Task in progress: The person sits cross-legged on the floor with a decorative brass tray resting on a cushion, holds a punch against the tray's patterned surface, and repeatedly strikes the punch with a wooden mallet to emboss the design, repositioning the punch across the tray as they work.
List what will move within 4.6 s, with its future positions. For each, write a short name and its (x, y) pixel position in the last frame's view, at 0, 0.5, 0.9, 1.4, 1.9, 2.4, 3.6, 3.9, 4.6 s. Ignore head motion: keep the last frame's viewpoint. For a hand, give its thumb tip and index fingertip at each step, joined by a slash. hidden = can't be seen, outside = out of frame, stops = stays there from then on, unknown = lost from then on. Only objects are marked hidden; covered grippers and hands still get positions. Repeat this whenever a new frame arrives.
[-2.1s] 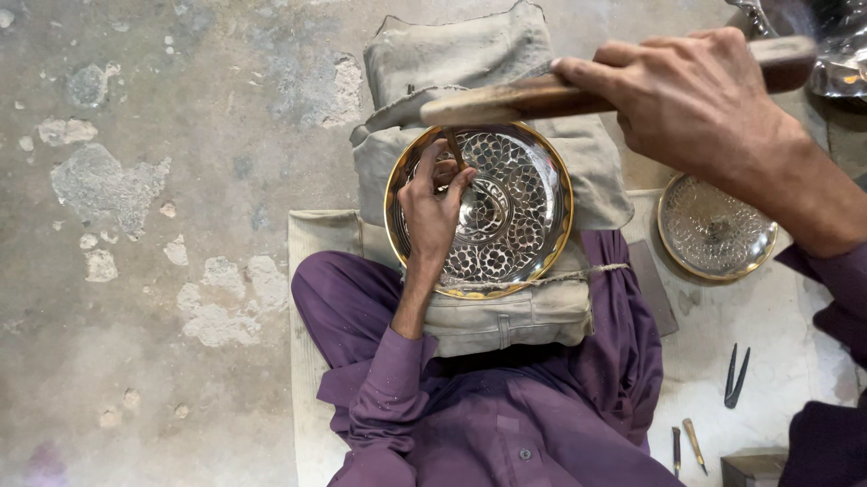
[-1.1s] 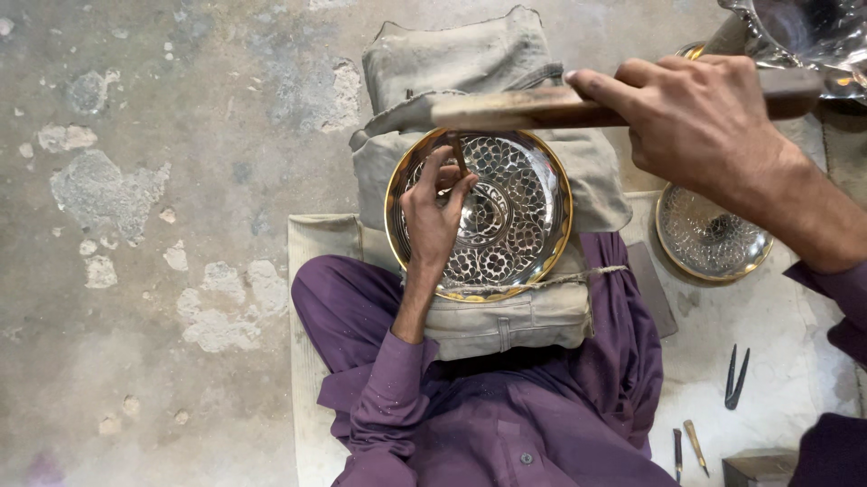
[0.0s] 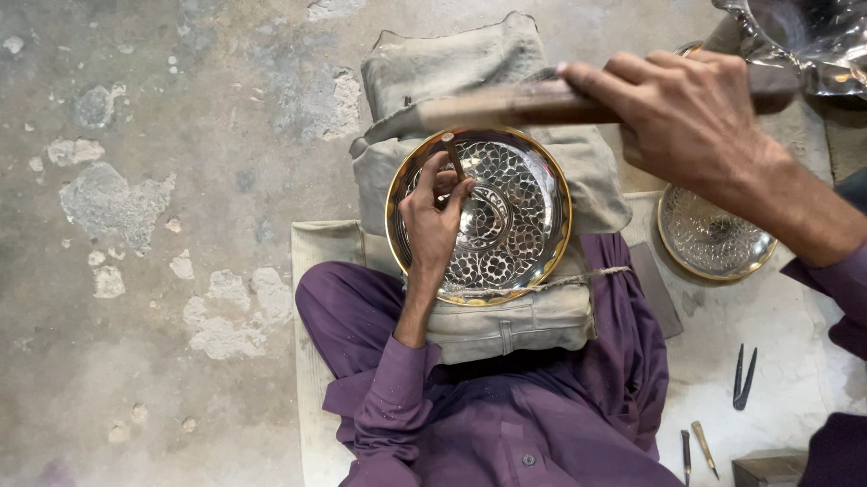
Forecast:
wooden mallet stick: (589, 103) (595, 103) (589, 92) (602, 105) (592, 102) (577, 78) (594, 114) (587, 99) (590, 115)
right hand: (613, 106)/(580, 68) (632, 112)/(590, 75) (619, 101)/(592, 56) (633, 107)/(583, 73) (630, 111)/(597, 83) (631, 120)/(597, 56) (620, 117)/(591, 77) (626, 123)/(601, 65) (624, 131)/(599, 80)

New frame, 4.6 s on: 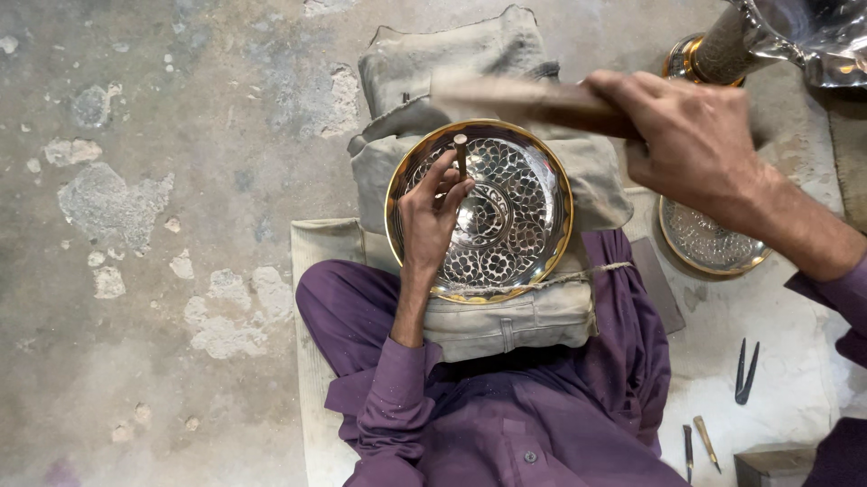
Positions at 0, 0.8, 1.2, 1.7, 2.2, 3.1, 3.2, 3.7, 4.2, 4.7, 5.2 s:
wooden mallet stick: (589, 110) (602, 140) (596, 105) (582, 90) (586, 98) (594, 117) (622, 134) (627, 145) (628, 137) (615, 135) (599, 141)
metal punch: (462, 162) (465, 166) (459, 161) (461, 160) (461, 159) (474, 153) (485, 153) (444, 143) (470, 138) (476, 143) (473, 144)
left hand: (471, 180)/(460, 147) (469, 180)/(463, 144) (475, 175)/(457, 143) (475, 171)/(462, 140) (475, 174)/(459, 141) (483, 159)/(478, 128) (489, 163)/(491, 131) (458, 157)/(442, 123) (479, 164)/(470, 123) stops
right hand: (624, 126)/(599, 74) (636, 145)/(599, 106) (632, 123)/(587, 76) (612, 128)/(589, 57) (608, 122)/(568, 67) (626, 134)/(591, 86) (644, 141)/(604, 101) (659, 192)/(647, 123) (639, 183)/(644, 120) (624, 184)/(642, 122) (631, 173)/(618, 116)

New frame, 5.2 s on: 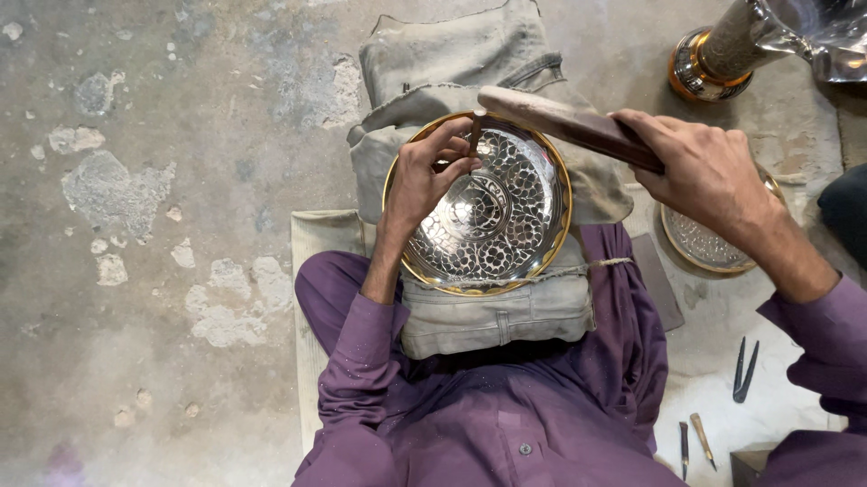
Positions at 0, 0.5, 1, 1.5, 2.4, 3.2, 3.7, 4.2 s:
wooden mallet stick: (603, 135) (611, 103) (610, 109) (613, 114) (618, 117) (619, 122) (621, 91) (626, 88)
right hand: (634, 169)/(622, 110) (640, 133)/(613, 69) (639, 129)/(614, 71) (645, 134)/(615, 78) (647, 125)/(610, 86) (651, 137)/(613, 82) (642, 128)/(627, 56) (636, 124)/(632, 62)

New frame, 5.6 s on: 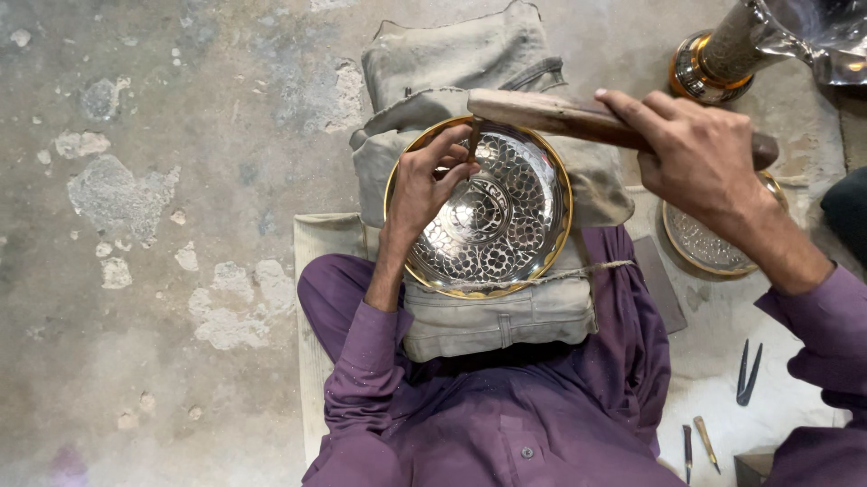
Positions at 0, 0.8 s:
wooden mallet stick: (610, 126) (622, 90)
right hand: (647, 137)/(610, 93) (629, 135)/(631, 65)

